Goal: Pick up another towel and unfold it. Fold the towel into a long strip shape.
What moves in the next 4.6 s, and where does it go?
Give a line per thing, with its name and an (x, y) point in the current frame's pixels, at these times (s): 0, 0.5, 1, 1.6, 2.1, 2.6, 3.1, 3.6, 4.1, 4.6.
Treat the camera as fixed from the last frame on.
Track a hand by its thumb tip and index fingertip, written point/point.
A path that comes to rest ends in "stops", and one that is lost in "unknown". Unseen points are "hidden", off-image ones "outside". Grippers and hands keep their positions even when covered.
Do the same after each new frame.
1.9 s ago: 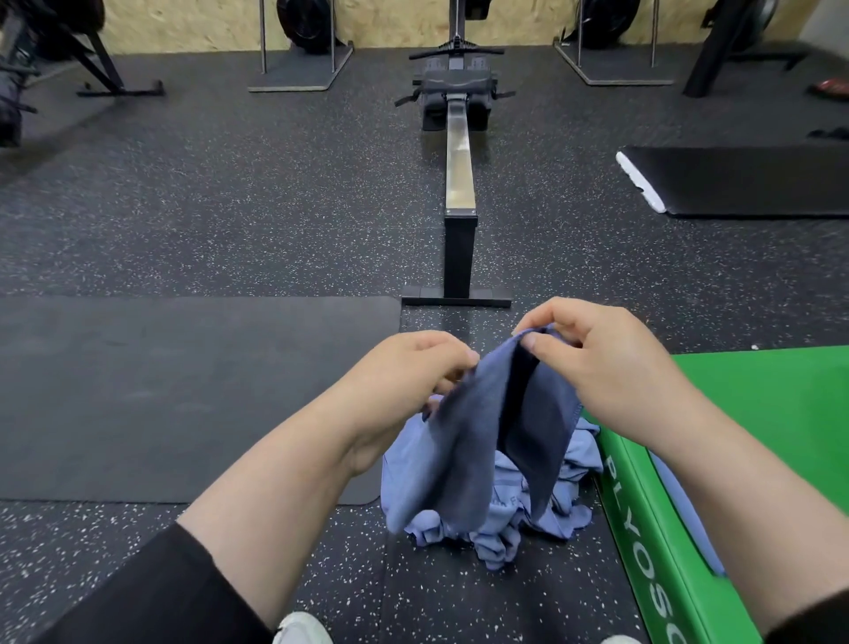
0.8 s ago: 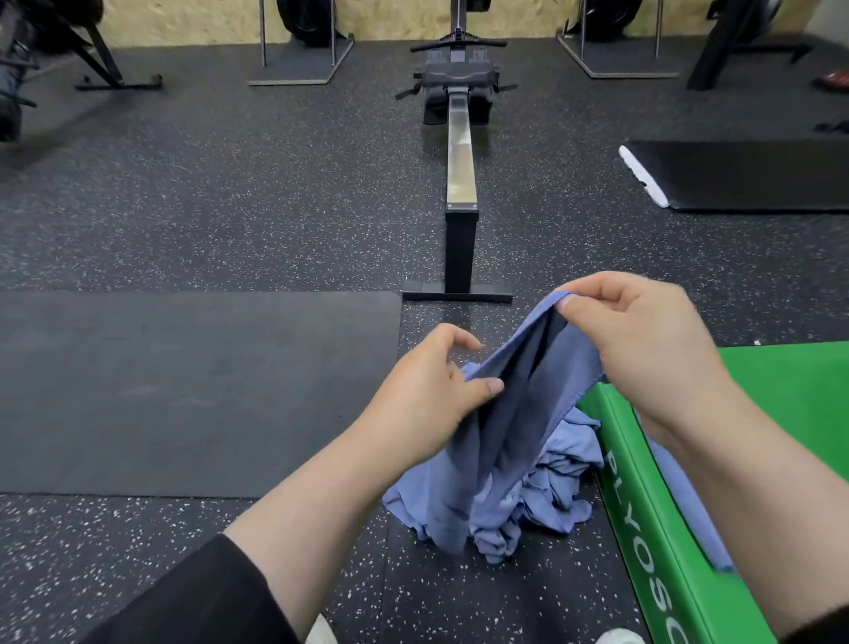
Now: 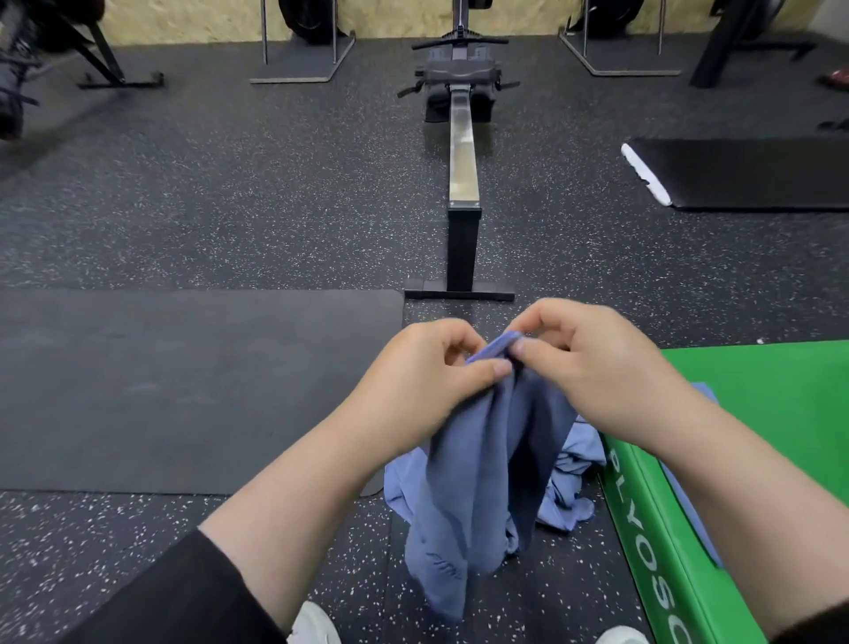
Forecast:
blue towel: (484, 458) (507, 385) (491, 458) (496, 422) (457, 440) (479, 426) (508, 413) (523, 474) (508, 424) (518, 484)
left hand: (503, 365)/(477, 377) (483, 347)/(470, 370) (460, 358)/(463, 366) (412, 294)/(398, 333) (417, 309)/(398, 343) (489, 334)/(494, 347) (494, 355)/(506, 376) (508, 393)/(520, 392) (427, 388)/(434, 397) (367, 390)/(382, 395)
right hand: (511, 344)/(507, 351) (526, 354)/(516, 296) (525, 350)/(525, 357) (556, 373)/(540, 334) (527, 350)/(539, 366) (501, 350)/(478, 361) (541, 334)/(519, 338) (571, 347)/(530, 368) (608, 339)/(548, 355) (630, 337)/(564, 344)

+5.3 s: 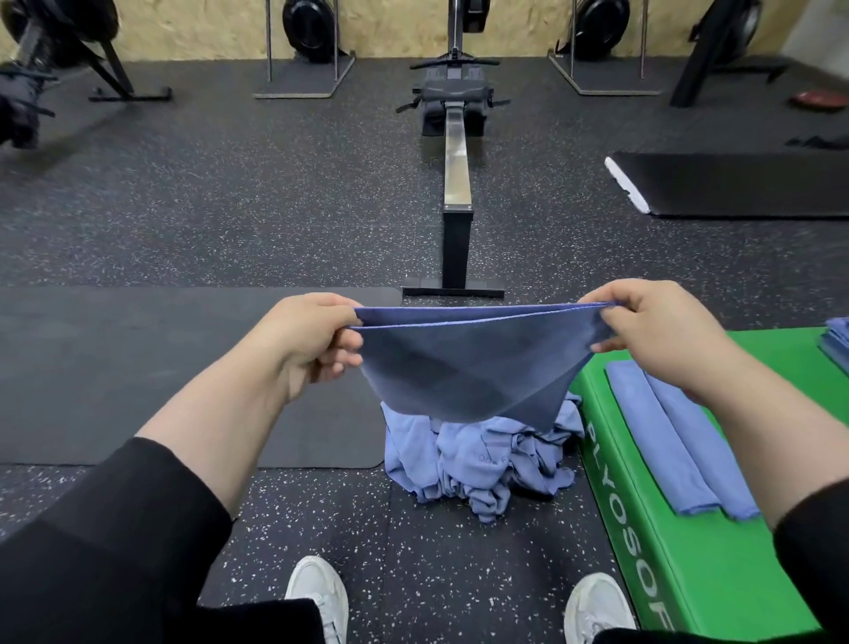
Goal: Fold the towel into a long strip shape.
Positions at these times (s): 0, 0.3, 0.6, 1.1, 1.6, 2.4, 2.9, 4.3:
blue towel: (478, 364) (478, 377) (486, 344) (469, 368) (429, 365) (484, 368) (465, 346) (459, 364)
left hand: (351, 327)/(371, 317) (356, 323)/(378, 305) (356, 295)/(353, 313) (350, 287)/(350, 302) (404, 270)/(413, 287) (442, 389)/(417, 387) (336, 310)/(338, 327) (431, 296)/(436, 309)
right hand: (616, 315)/(580, 320) (621, 303)/(584, 300) (622, 291)/(593, 291) (610, 298)/(589, 298) (559, 321)/(557, 294) (504, 256)/(495, 270) (578, 275)/(566, 274) (500, 316)/(490, 307)

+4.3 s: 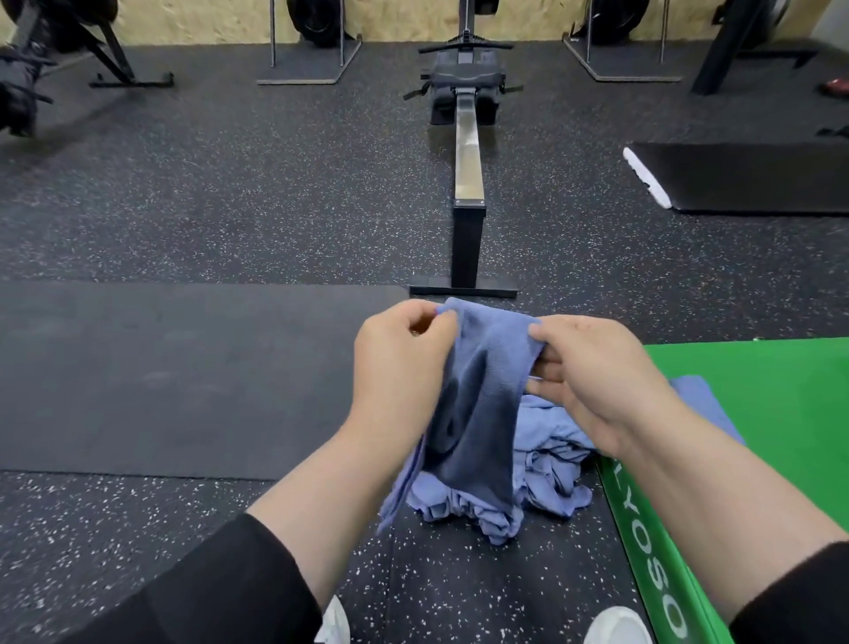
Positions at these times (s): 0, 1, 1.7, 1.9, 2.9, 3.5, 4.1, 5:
blue towel: (478, 398) (508, 343) (472, 360) (469, 345) (479, 358) (482, 312) (470, 371) (472, 347)
left hand: (445, 318)/(451, 333) (459, 332)/(471, 302) (435, 334)/(410, 346) (432, 327)/(410, 333) (456, 325)/(433, 353) (465, 301)/(473, 338) (473, 310)/(469, 313) (452, 260)/(454, 257)
right hand: (527, 342)/(514, 330) (533, 316)/(507, 318) (544, 318)/(529, 326) (545, 313)/(529, 321) (496, 322)/(493, 324) (485, 346)/(460, 315) (495, 314)/(490, 287) (468, 371)/(466, 357)

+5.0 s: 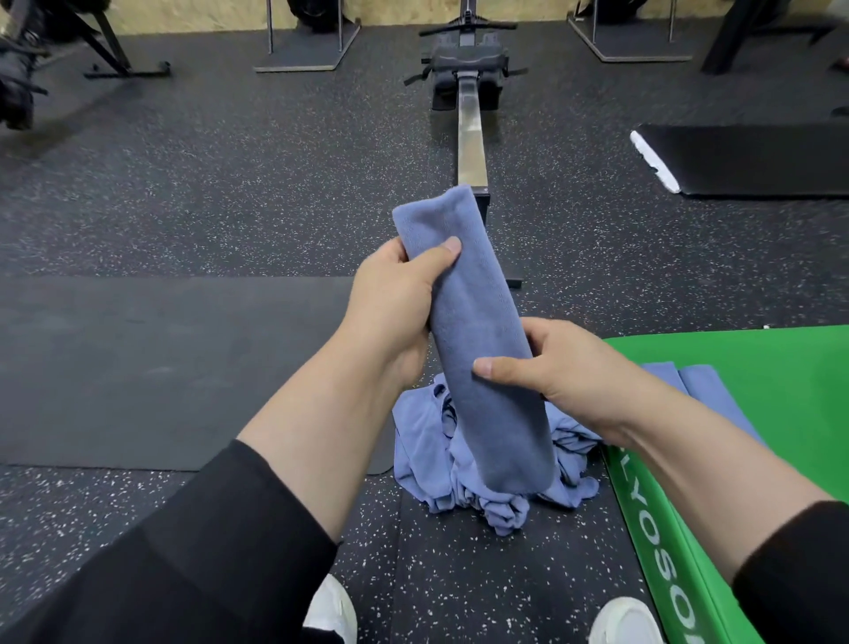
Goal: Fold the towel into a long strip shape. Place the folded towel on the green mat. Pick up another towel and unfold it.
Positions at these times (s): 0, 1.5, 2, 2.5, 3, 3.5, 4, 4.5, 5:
blue towel: (478, 343) outside (776, 442) (697, 479) stops
blue towel: hidden hidden hidden hidden (509, 430) (509, 430) (509, 425) (550, 344) (545, 430)
left hand: (456, 250)/(457, 247) (697, 362)/(706, 346) (701, 420)/(696, 400) (617, 411)/(609, 405) (471, 402)/(465, 406) (486, 403)/(483, 403) (488, 408)/(483, 407) (509, 312)/(495, 296) (509, 402)/(501, 399)
right hand: (473, 365)/(471, 351) (784, 533)/(799, 508) (734, 512)/(739, 499) (654, 444)/(653, 434) (534, 399)/(531, 389) (540, 438)/(540, 415) (536, 404)/(536, 407) (592, 287)/(593, 306) (607, 294)/(595, 301)

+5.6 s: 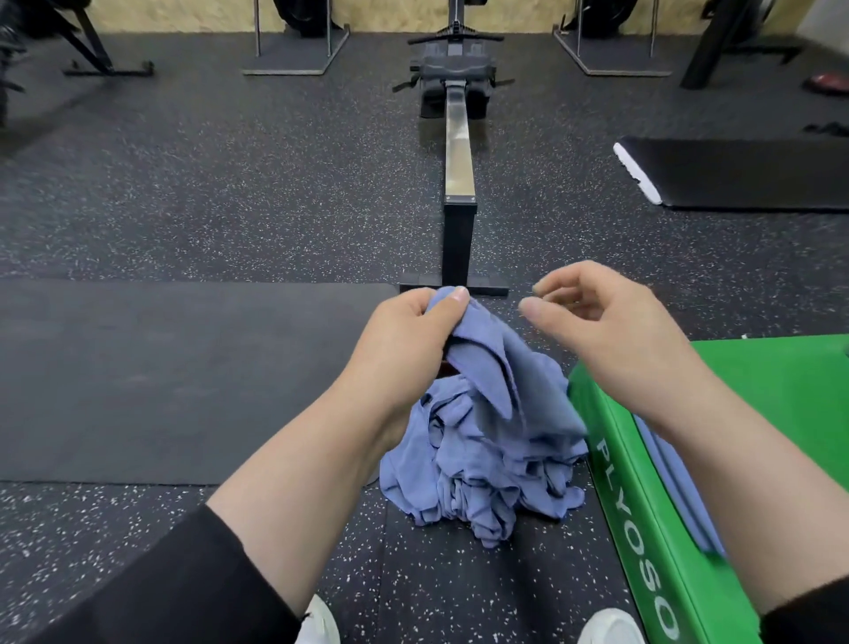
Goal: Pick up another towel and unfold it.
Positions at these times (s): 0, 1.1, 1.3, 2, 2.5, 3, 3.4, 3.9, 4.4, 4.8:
blue towel: (511, 372) (493, 370) (507, 378) (517, 374) (527, 391) (487, 418) (477, 428) (495, 413) (493, 412) (489, 432)
left hand: (460, 294)/(470, 325) (433, 288)/(443, 308) (470, 307)/(471, 324) (469, 299)/(472, 325) (511, 378)/(486, 398) (508, 331)/(513, 346) (512, 335)/(499, 348) (495, 339)/(496, 359) (473, 336)/(470, 355) (515, 346)/(506, 355)
right hand: (521, 306)/(534, 303) (541, 303)/(537, 320) (522, 327)/(524, 317) (538, 320)/(529, 317) (563, 276)/(570, 309) (537, 312)/(533, 327) (519, 327)/(515, 333) (519, 349)/(499, 309) (559, 322)/(550, 324) (511, 350)/(502, 354)

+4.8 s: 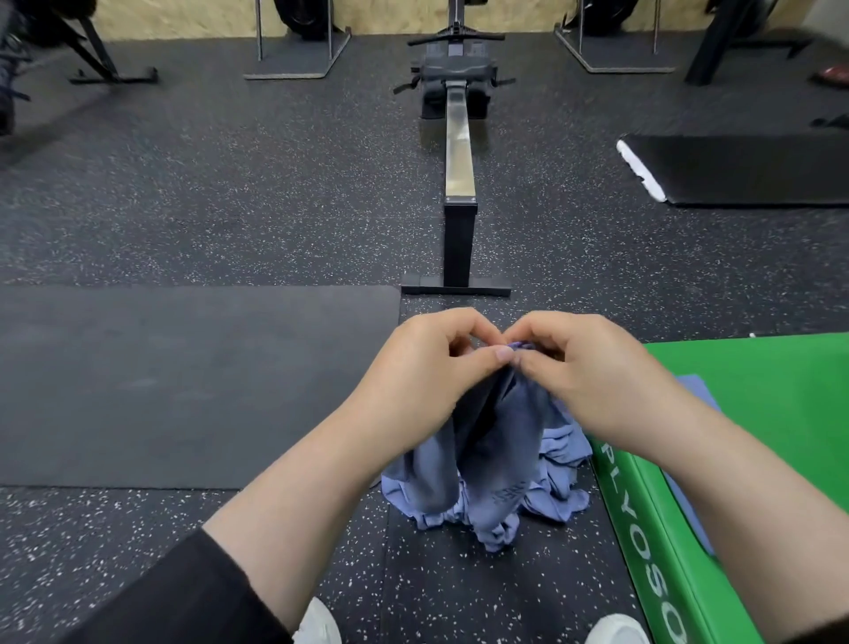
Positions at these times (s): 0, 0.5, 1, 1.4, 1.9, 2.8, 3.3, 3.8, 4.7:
blue towel: (484, 438) (500, 399) (482, 430) (501, 400) (484, 448) (477, 407) (468, 414) (489, 425) (495, 412)
left hand: (510, 350)/(502, 359) (483, 340)/(481, 365) (417, 344)/(432, 344) (480, 335)/(486, 361) (441, 353)/(471, 357) (446, 323)/(444, 341) (406, 296)/(394, 345) (441, 317)/(449, 338) (501, 341)/(504, 353)
right hand: (507, 354)/(498, 358) (513, 357)/(494, 313) (552, 326)/(549, 336) (500, 361)/(480, 318) (519, 336)/(513, 340) (530, 334)/(523, 336) (570, 349)/(530, 332) (530, 343)/(530, 355) (512, 342)/(490, 343)

